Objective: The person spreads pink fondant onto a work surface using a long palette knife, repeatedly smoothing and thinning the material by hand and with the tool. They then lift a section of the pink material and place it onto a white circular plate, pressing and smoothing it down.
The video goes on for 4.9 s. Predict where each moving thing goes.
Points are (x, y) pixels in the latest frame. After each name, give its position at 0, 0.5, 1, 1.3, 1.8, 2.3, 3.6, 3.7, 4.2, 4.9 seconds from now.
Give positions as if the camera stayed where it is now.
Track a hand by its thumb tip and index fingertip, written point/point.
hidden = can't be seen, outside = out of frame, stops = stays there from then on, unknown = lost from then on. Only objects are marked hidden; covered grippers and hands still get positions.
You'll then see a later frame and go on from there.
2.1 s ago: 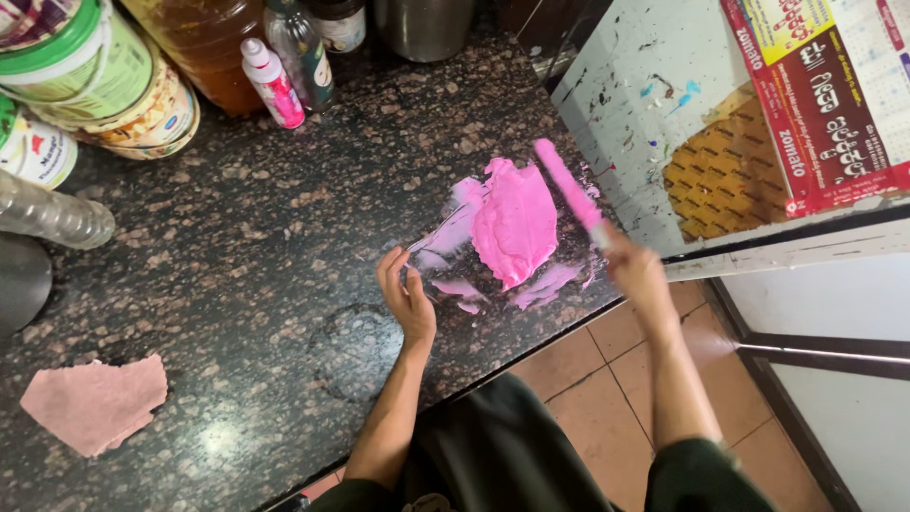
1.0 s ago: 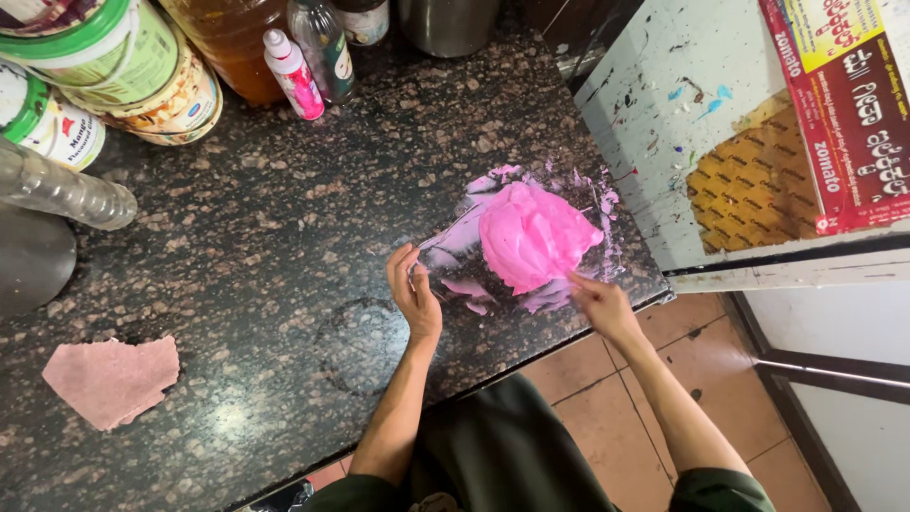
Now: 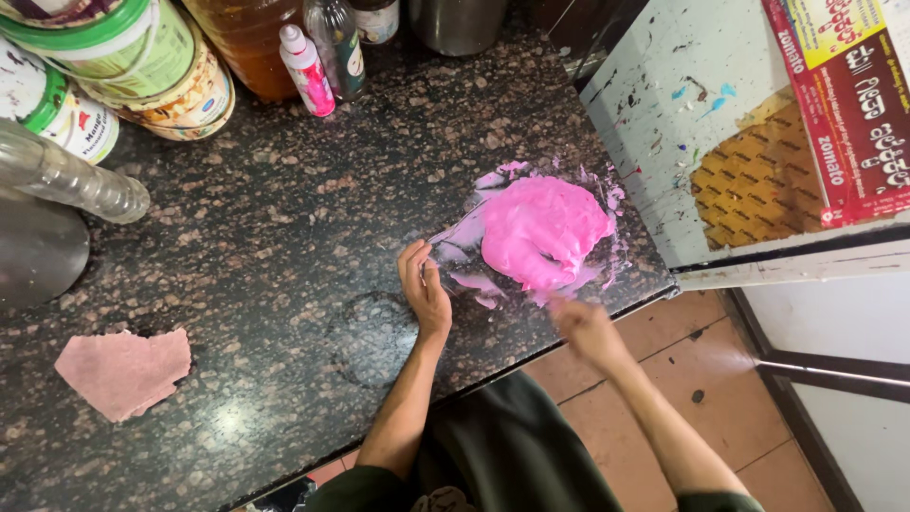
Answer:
long palette knife: (526, 273) (555, 266) (478, 313) (497, 285) (613, 231) (569, 254) (497, 297) (546, 276) (495, 306) (557, 244)
mound of pink fondant: (543, 230) (539, 233) (542, 230) (556, 224) (557, 224) (545, 224) (522, 229) (526, 228) (535, 227) (539, 220)
right hand: (560, 315)/(551, 318) (581, 314)/(570, 292) (521, 356)/(514, 343) (540, 322)/(521, 297) (648, 289)/(643, 265) (597, 305)/(589, 292) (541, 328)/(544, 333) (575, 327)/(560, 308) (557, 348)/(545, 334) (583, 283)/(571, 267)

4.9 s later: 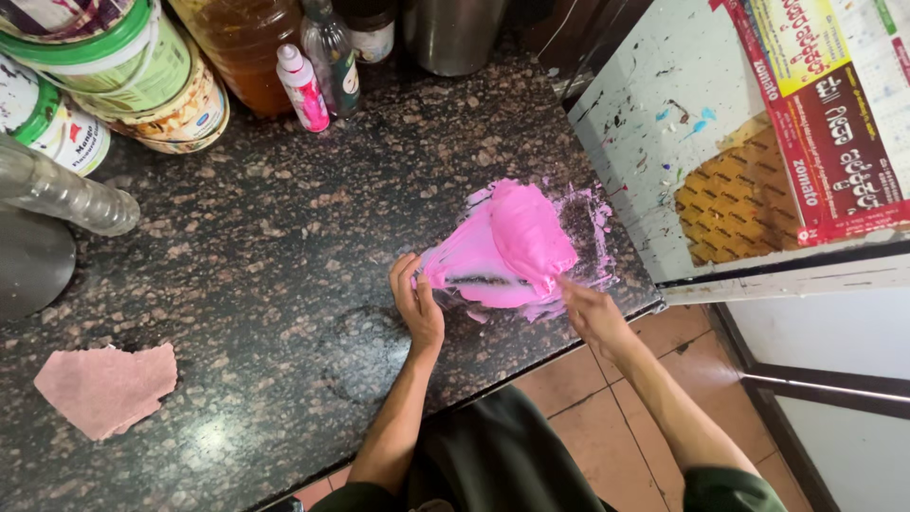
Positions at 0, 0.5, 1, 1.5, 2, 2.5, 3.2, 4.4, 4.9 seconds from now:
long palette knife: (543, 259) (552, 266) (498, 291) (499, 288) (456, 286) (501, 305) (539, 277) (547, 262) (528, 290)
left hand: (420, 276)/(420, 260) (420, 280)/(419, 265) (417, 277)/(417, 262) (416, 274)/(419, 260) (407, 294)/(392, 269) (415, 285)/(408, 266) (423, 281)/(414, 264) (412, 278)/(405, 263) (412, 281)/(405, 266)
right hand: (569, 298)/(558, 282) (566, 303)/(564, 284) (546, 337)/(531, 315) (536, 331)/(534, 337) (499, 343)/(484, 313) (550, 355)/(536, 326) (562, 322)/(555, 305) (575, 315)/(566, 307) (556, 342)/(546, 333)

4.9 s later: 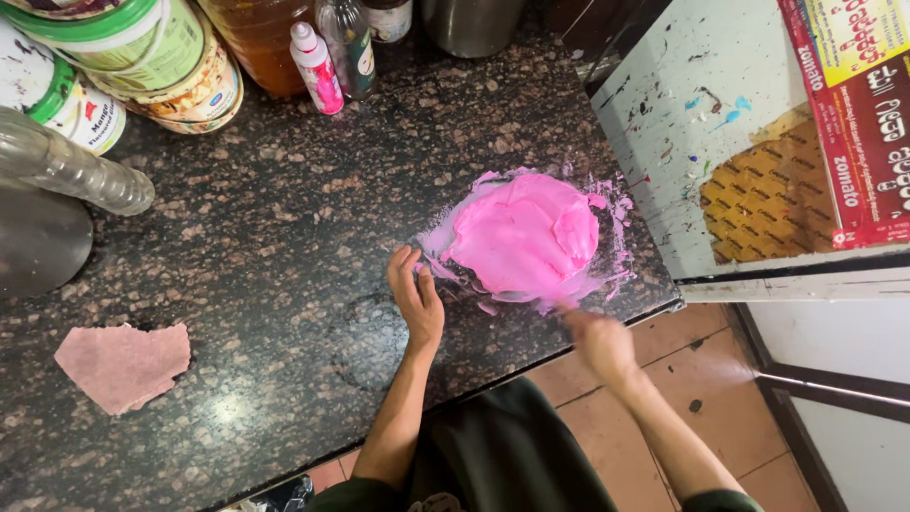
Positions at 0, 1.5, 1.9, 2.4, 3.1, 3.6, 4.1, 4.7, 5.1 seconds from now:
long palette knife: (542, 282) (529, 275) (547, 282) (520, 303) (491, 303) (532, 304) (598, 263) (584, 241) (559, 262)
right hand: (568, 337)/(558, 326) (553, 317)/(550, 299) (580, 326)/(568, 304) (551, 344)/(550, 335) (538, 354)/(524, 339) (561, 352)/(558, 329) (604, 313)/(601, 296) (594, 280)/(593, 255) (587, 301)/(575, 275)

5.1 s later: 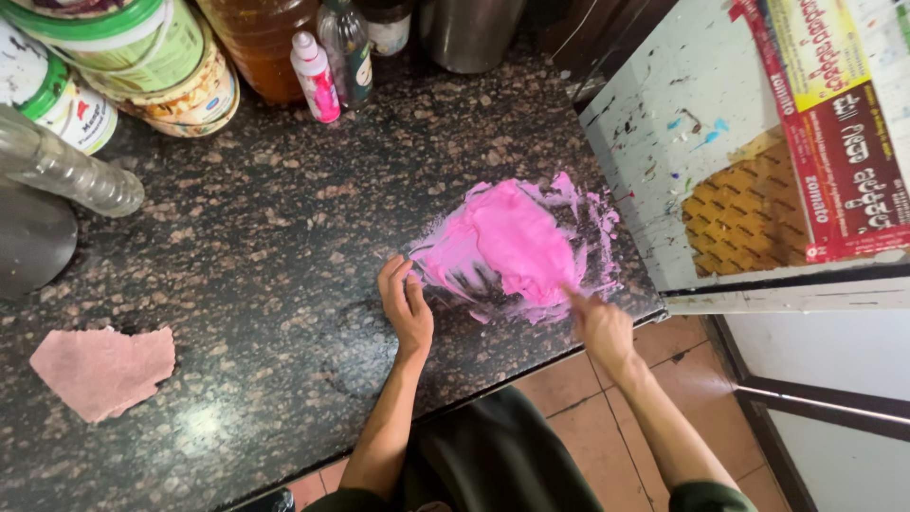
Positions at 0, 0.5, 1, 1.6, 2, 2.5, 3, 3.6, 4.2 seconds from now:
long palette knife: (547, 267) (514, 297) (560, 283) (544, 272) (539, 287) (507, 308) (484, 284) (511, 306) (492, 253)
mound of pink fondant: (515, 239) (524, 234) (528, 230) (517, 235) (518, 235) (519, 238) (523, 235) (534, 230) (540, 230)
left hand: (409, 277)/(410, 263) (409, 273)/(410, 260) (414, 269)/(415, 255) (415, 275)/(416, 260) (412, 273)/(413, 259) (412, 277)/(413, 262) (399, 279)/(386, 262) (399, 276)/(390, 260) (381, 289)/(373, 268)
right hand: (575, 306)/(564, 280) (543, 337)/(535, 336) (577, 324)/(570, 320) (564, 299)/(555, 296) (578, 322)/(565, 298) (535, 346)/(529, 336) (509, 340)/(506, 306) (556, 341)/(536, 315) (511, 310)/(512, 290)

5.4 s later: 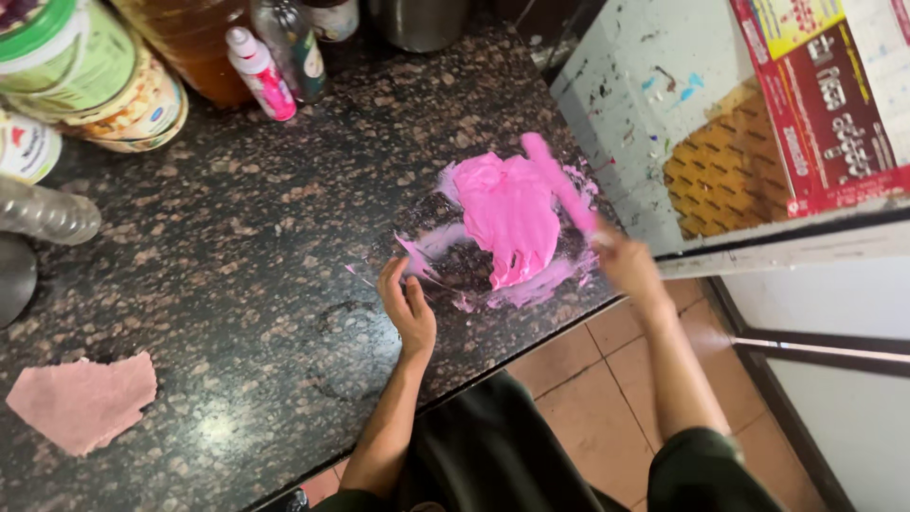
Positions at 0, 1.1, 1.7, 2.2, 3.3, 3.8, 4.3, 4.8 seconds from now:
long palette knife: (572, 202) (540, 264) (484, 276) (461, 301) (576, 218) (509, 256) (501, 274) (526, 262)
mound of pink fondant: (509, 216) (505, 231) (502, 230) (513, 227) (505, 226) (494, 229) (499, 226) (504, 224)
left hand: (411, 277)/(406, 260) (415, 278)/(411, 263) (403, 284)/(382, 264) (405, 283)/(385, 262) (403, 286)/(393, 266) stops
right hand: (597, 251)/(594, 228) (560, 303)/(550, 287) (511, 314)/(503, 299) (502, 338)/(492, 324) (596, 275)/(593, 252) (550, 285)/(531, 263) (546, 310)/(532, 298) (548, 319)/(537, 305)

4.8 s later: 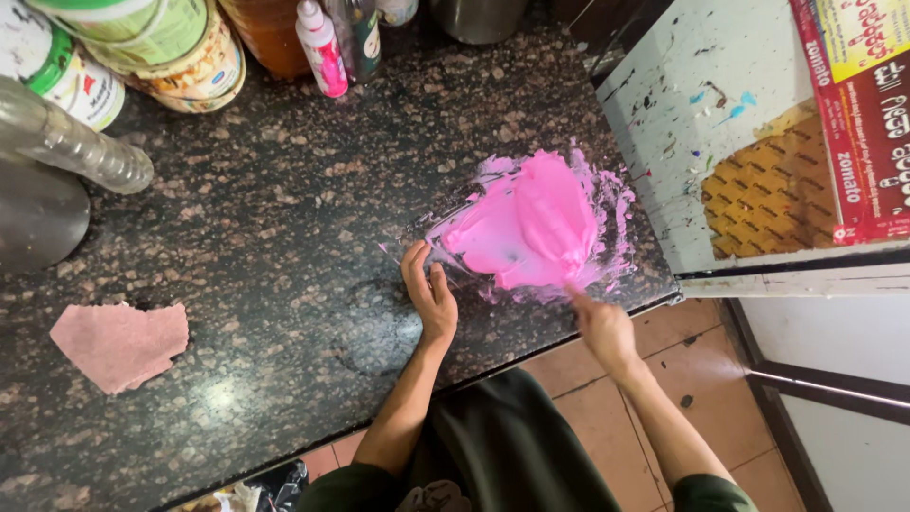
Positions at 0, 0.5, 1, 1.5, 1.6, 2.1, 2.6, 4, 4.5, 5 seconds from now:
long palette knife: (556, 260) (472, 297) (534, 270) (587, 259) (524, 289) (565, 226) (542, 257) (546, 260) (480, 300) (607, 219)
mound of pink fondant: (537, 220) (551, 218) (552, 216) (551, 212) (545, 214) (537, 213) (514, 238) (538, 224) (542, 223) (545, 223)
left hand: (434, 265)/(429, 247) (433, 268)/(411, 249) (437, 261)/(420, 240) (438, 261)/(429, 242) (441, 261)/(433, 242) (435, 264)/(428, 246) stops
right hand: (572, 319)/(562, 304) (519, 334)/(511, 325) (548, 319)/(543, 297) (597, 306)/(596, 283) (545, 342)/(543, 313) (598, 244)/(588, 217) (569, 301)/(565, 273) (561, 313)/(551, 291) (537, 344)/(524, 335) (617, 283)/(611, 277)

